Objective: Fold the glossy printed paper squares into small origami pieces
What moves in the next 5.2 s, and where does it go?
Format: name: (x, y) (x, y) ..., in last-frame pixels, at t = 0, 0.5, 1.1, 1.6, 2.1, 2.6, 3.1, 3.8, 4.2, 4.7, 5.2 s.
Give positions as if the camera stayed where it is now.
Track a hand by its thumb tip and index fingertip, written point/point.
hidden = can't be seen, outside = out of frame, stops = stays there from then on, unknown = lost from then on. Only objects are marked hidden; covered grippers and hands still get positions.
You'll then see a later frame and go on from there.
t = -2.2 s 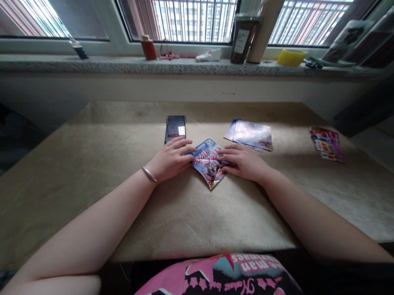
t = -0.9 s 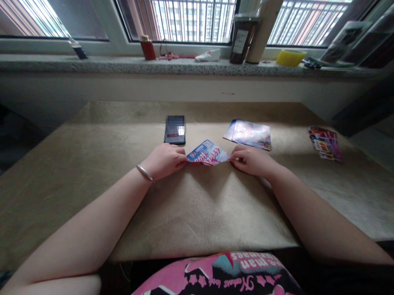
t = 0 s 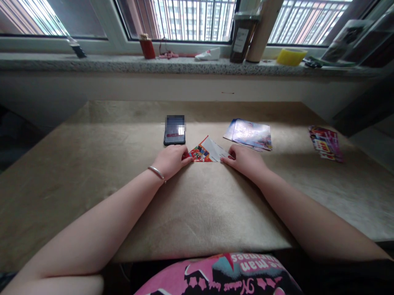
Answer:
left hand: (193, 159)/(186, 159) (183, 159)/(186, 159) (188, 159)/(192, 159) (192, 165)/(200, 163) (193, 169)/(192, 169) (200, 176)/(201, 171) (200, 175)/(199, 173) (199, 160)/(193, 169) (198, 163)/(193, 165) (197, 162)/(192, 163) (195, 161)/(193, 161)
right hand: (222, 159)/(231, 159) (232, 159)/(232, 160) (231, 156)/(229, 157) (225, 167)/(221, 168) (223, 170)/(221, 172) (222, 168)/(221, 171) (221, 166)/(219, 168) (218, 168)/(216, 167) (216, 170)/(213, 169) (215, 169)/(210, 168) (215, 169)/(210, 167)

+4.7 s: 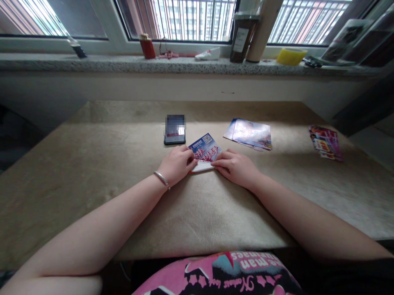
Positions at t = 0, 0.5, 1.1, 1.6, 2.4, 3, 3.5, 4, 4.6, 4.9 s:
left hand: (198, 161)/(192, 163) (196, 160)/(194, 160) (198, 167)/(200, 163) (198, 166)/(199, 163) (201, 169)/(203, 161) (202, 168)/(205, 160) (204, 170)/(205, 163) (204, 170)/(206, 162) (206, 173)/(210, 161) (206, 174)/(210, 164)
right hand: (215, 168)/(211, 167) (215, 168)/(211, 166) (219, 164)/(214, 162) (219, 163)/(214, 161) (219, 162)/(216, 162) (218, 162)/(215, 162) (218, 162)/(216, 163) stops

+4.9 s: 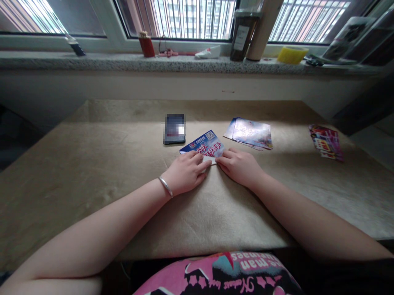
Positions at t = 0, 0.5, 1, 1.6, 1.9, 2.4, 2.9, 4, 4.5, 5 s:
right hand: (219, 163)/(219, 164) (219, 165)/(215, 165) (220, 167)/(214, 167) (222, 165)/(219, 167) (225, 164)/(222, 167) (230, 164)/(226, 167) (236, 163)/(231, 166) (245, 160)/(238, 164) (229, 165)/(224, 166) (221, 167)/(216, 168)

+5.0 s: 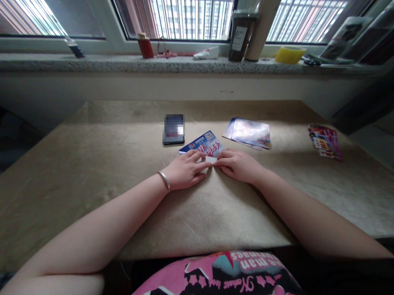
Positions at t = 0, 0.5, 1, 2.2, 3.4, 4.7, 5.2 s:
left hand: (207, 175)/(213, 166) (208, 174)/(212, 165) (204, 173)/(208, 167) (194, 174)/(199, 171) (184, 169)/(192, 173) (190, 167)/(195, 172) (187, 166)/(192, 173)
right hand: (220, 167)/(214, 168) (219, 166)/(216, 168) (219, 166)/(215, 169) (221, 166)/(216, 168) (222, 166)/(217, 168) (229, 164)/(223, 168) (237, 162)/(232, 166)

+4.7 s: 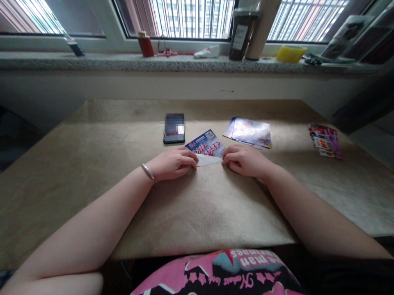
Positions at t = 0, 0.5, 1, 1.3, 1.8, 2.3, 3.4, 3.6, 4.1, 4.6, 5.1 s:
glossy blue printed paper square: (207, 148) (208, 150) (208, 148) (210, 148) (218, 159) (218, 162) (209, 157) (209, 157) (210, 156) (213, 155) (217, 155)
left hand: (191, 166)/(196, 171) (187, 165)/(192, 172) (188, 164)/(190, 171) (198, 165)/(203, 160) (201, 167)/(208, 171) (198, 165)/(204, 168) (200, 178)/(203, 154) (200, 179)/(204, 157) (200, 183)/(207, 162) (199, 171)/(206, 170) (200, 168)/(200, 168)
right hand: (230, 163)/(224, 167) (238, 161)/(233, 165) (240, 160)/(235, 164) (241, 156)/(236, 159) (227, 158)/(218, 148) (228, 156)/(222, 151) (223, 173)/(216, 161) (223, 171)/(215, 161) (223, 171)/(215, 168) (221, 170)/(218, 173) (223, 173)/(227, 172)

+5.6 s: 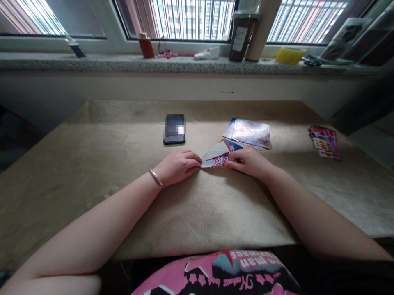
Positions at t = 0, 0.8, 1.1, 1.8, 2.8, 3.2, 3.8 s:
left hand: (199, 167)/(202, 167) (203, 173)/(209, 166) (205, 176)/(208, 165) (206, 181)/(214, 168) (205, 174)/(212, 172) (204, 173)/(212, 170) (204, 172)/(210, 169)
right hand: (225, 163)/(234, 168) (225, 154)/(231, 158) (225, 153)/(230, 156) (228, 152)/(232, 156) (215, 161)/(220, 162) stops

